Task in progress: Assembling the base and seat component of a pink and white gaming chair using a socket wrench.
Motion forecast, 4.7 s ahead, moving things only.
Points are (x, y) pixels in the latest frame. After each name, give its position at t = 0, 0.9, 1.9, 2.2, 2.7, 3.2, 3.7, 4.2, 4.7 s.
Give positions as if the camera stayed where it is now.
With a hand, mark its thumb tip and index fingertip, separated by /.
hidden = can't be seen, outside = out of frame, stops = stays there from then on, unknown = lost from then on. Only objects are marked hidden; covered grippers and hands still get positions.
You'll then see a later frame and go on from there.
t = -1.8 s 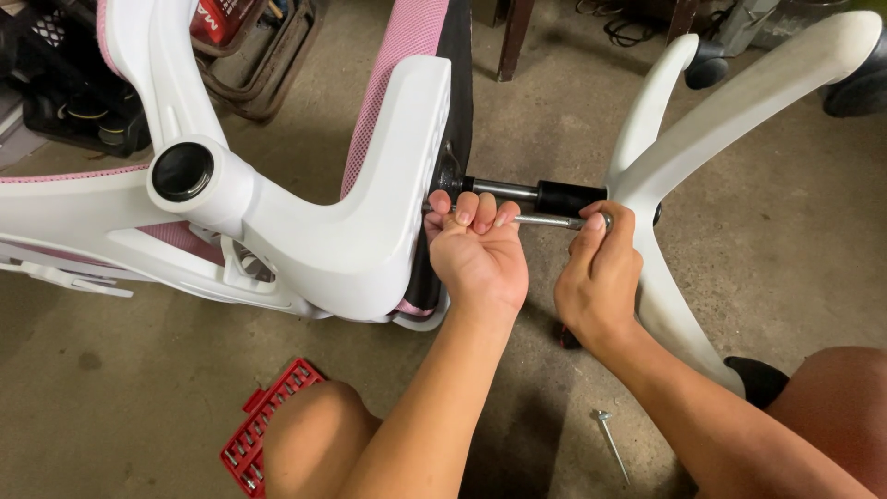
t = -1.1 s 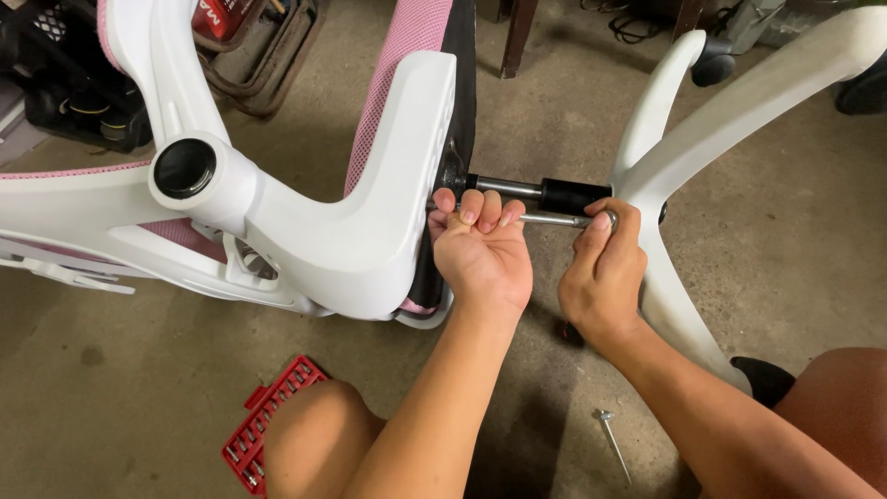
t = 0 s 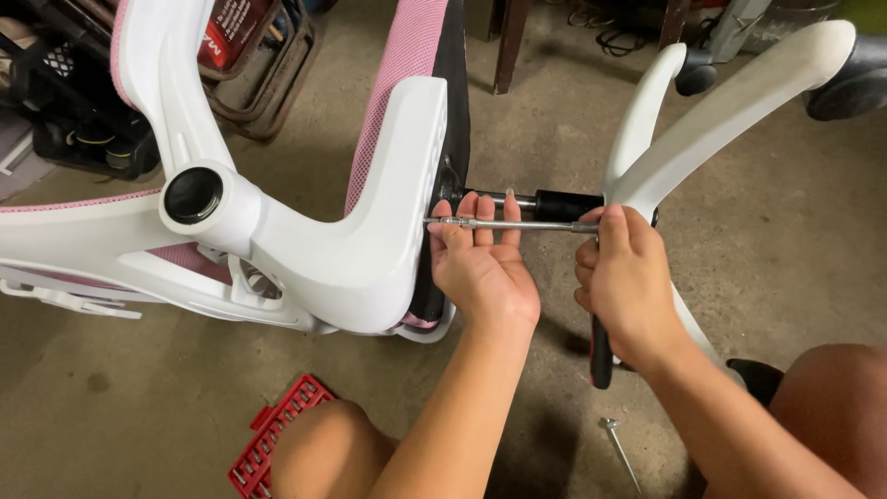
ratchet wrench with red and black handle: (601, 301) (583, 296) (595, 313) (585, 322) (567, 317) (590, 313) (703, 324) (689, 376) (732, 394)
chrome extension bar: (527, 225) (519, 228) (520, 237) (514, 242) (498, 241) (492, 243) (615, 190) (579, 235) (501, 220)
chrome hex bit socket: (442, 220) (432, 222) (428, 228) (423, 229) (409, 231) (402, 224) (476, 201) hidden hidden
left hand: (432, 224)/(447, 203) (425, 215)/(442, 218) (427, 223)/(436, 220) (422, 228)/(431, 224) (406, 228)/(416, 223) (398, 223)/(411, 220) (457, 200)/(471, 189) (652, 250)/(659, 247) (533, 231)/(560, 222)
right hand: (605, 215)/(579, 229) (605, 225)/(593, 229) (607, 250)/(578, 221) (601, 251)/(586, 228) (582, 257)/(557, 248) (580, 259)/(562, 253) (742, 232)/(712, 202) (736, 275)/(699, 227) (774, 296)/(735, 239)

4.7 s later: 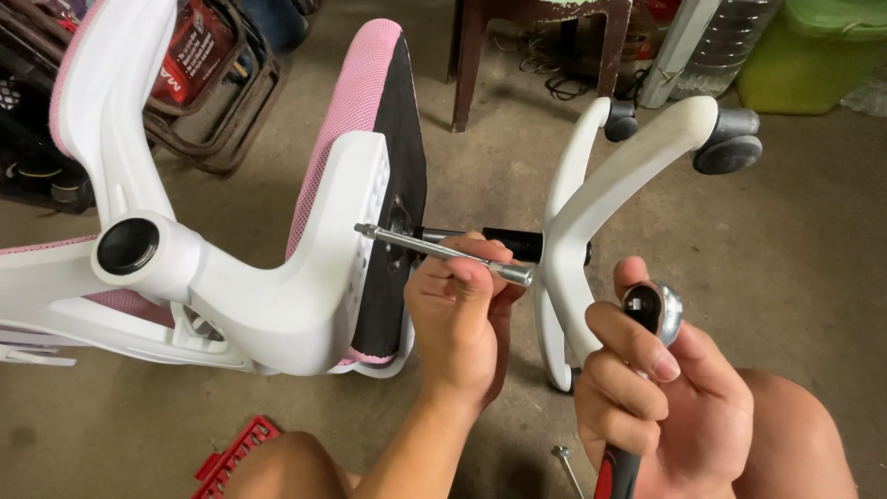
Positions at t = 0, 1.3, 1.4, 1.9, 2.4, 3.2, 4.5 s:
ratchet wrench with red and black handle: (635, 402) (609, 393) (606, 390) (620, 394) (623, 397) (543, 472) (584, 355)
chrome extension bar: (443, 252) (499, 289) (502, 296) (573, 301) (575, 303) (485, 456) (485, 456)
chrome hex bit socket: hidden hidden hidden (443, 252) (452, 264) (473, 226) (567, 294)
left hand: (470, 263)/(500, 253) (561, 332)/(550, 337) (572, 330)/(560, 349) (443, 292)/(492, 264) (397, 291)/(493, 283) (446, 225)/(459, 221) (540, 277)/(537, 285)
right hand: (669, 317)/(631, 270) (595, 348)/(575, 339) (595, 342)/(575, 338) (684, 309)/(654, 322) (683, 313)/(651, 323) (508, 399)/(523, 401) (627, 319)/(604, 278)

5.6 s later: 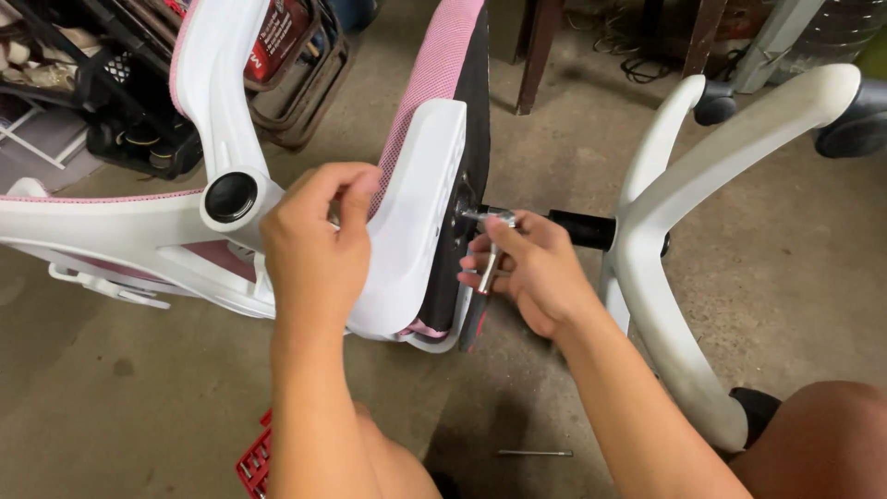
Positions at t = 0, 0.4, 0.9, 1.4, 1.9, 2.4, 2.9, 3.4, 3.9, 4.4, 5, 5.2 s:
ratchet wrench with red and black handle: (488, 277) (477, 290) (475, 292) (478, 288) (472, 285) (470, 283) (469, 275) (471, 263) (472, 296) (485, 305) (508, 301) (520, 299)
chrome hex bit socket: (475, 215) (454, 230) (457, 228) (452, 229) (453, 228) (452, 230) (453, 227) (449, 230) (449, 228) (463, 244) (476, 238) (499, 242)
left hand: (378, 179)/(380, 174) (415, 190)/(391, 161) (421, 188)/(397, 162) (419, 190)/(396, 165) (420, 189)/(396, 168) (420, 189)/(393, 170) (420, 189)/(394, 170) (416, 194)/(391, 176) (416, 189)/(388, 172) (409, 195)/(391, 180) (393, 281)/(376, 242) (400, 287)/(369, 237)
right hand: (495, 215)/(487, 227) (469, 228)/(467, 234) (470, 226)/(468, 235) (459, 227)/(462, 228) (469, 216)/(470, 226) (471, 214)/(467, 230) (478, 209)/(475, 226) (473, 217)/(471, 225) (468, 202)/(460, 225) (496, 257)/(468, 227) (518, 249)/(487, 212) (529, 238)/(499, 232)

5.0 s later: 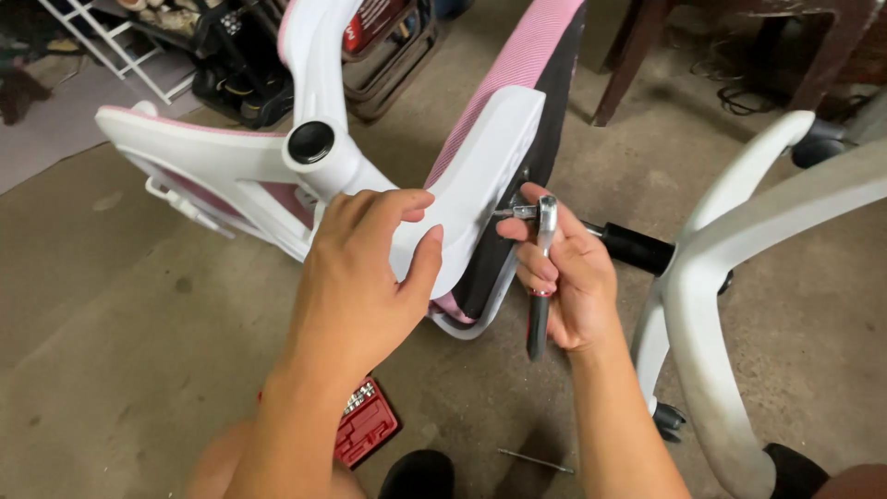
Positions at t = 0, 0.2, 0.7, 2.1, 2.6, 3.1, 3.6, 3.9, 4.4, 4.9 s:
ratchet wrench with red and black handle: (542, 277) (553, 279) (539, 251) (538, 241) (540, 238) (542, 238) (531, 253) (529, 265) (527, 269) (536, 268)
chrome hex bit socket: (517, 212) (538, 221) (524, 220) (513, 222) (509, 221) (514, 220) (512, 219) (510, 222) (511, 222) (518, 222)
left hand: (435, 237)/(423, 199) (440, 246)/(416, 194) (470, 214)/(450, 176) (481, 212)/(456, 174) (482, 214)/(454, 174) (483, 217)/(458, 175) (482, 217)/(455, 176) (482, 220)/(453, 178) (480, 220)/(454, 177) (487, 223)/(459, 176)
right hand: (558, 226)/(531, 189) (570, 219)/(540, 211) (538, 222)/(527, 216) (531, 206)/(537, 210) (536, 205)/(541, 212) (538, 201)/(542, 209) (536, 203)/(537, 215) (533, 202)/(533, 217) (535, 202)/(527, 220) (546, 203)/(548, 216)

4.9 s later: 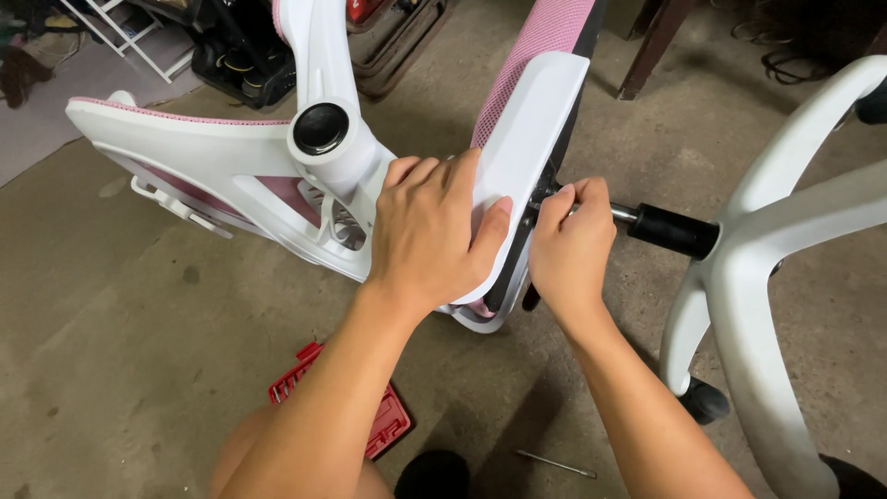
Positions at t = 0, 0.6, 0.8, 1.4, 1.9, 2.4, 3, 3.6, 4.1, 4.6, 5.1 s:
ratchet wrench with red and black handle: (552, 255) (544, 258) (543, 262) (551, 323) (487, 473) outside outside (372, 493) (380, 471) (373, 459) (362, 448)
chrome hex bit socket: (535, 205) (548, 224) (552, 231) (567, 253) (482, 416) outside outside (279, 491) (296, 474) (294, 460) (319, 454)
left hand: (502, 207)/(474, 153) (503, 197)/(473, 149) (501, 194)/(472, 158) (490, 213)/(474, 150) (425, 494)/(402, 458) outside outside outside/(277, 498) (287, 472)/(293, 465) (296, 463)/(291, 457) (320, 457)/(315, 453)
right hand: (567, 186)/(567, 199) (554, 178)/(540, 198) (550, 183)/(536, 197) (585, 241)/(583, 257) (507, 387)/(513, 394) outside outside (367, 460)/(364, 452) (371, 434)/(367, 430) (349, 438)/(355, 444) (341, 441)/(347, 433)

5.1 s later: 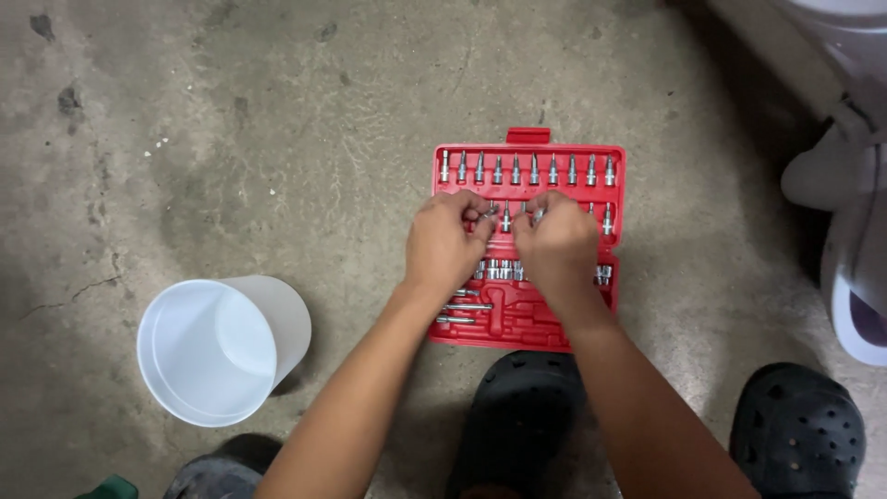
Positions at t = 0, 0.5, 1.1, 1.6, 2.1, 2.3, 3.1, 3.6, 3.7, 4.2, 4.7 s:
ratchet wrench with red and black handle: (545, 243) (574, 245) (562, 269) (602, 288) (612, 293) (609, 291) (563, 224) (584, 221) (576, 221) (610, 238) (586, 236)
chrome hex bit socket: (486, 213) (479, 226) (508, 236) (537, 244) (544, 251) (541, 251) (480, 240) (470, 237) (472, 241) (485, 234) (514, 232)
chrome bit socket: (524, 212) (524, 212) (531, 236) (553, 245) (557, 252) (556, 249) (537, 210) (548, 213) stops
left hand: (488, 219)/(480, 207) (483, 235)/(475, 224) (510, 242)/(509, 225) (526, 250)/(537, 229) (524, 254)/(540, 236) (529, 256)/(538, 234) (484, 248)/(475, 235) (473, 245)/(464, 238) (474, 246)/(465, 239) (491, 238)/(480, 231) (520, 235)/(509, 226)
right hand: (518, 213)/(530, 208) (543, 215)/(552, 215) (536, 235)/(546, 232) (549, 254)/(560, 240) (551, 262)/(561, 250) (550, 261)/(560, 245) (535, 210)/(552, 201) (540, 224)/(564, 222) (538, 224)/(564, 226) (577, 217)/(586, 210) (566, 212)/(578, 216)

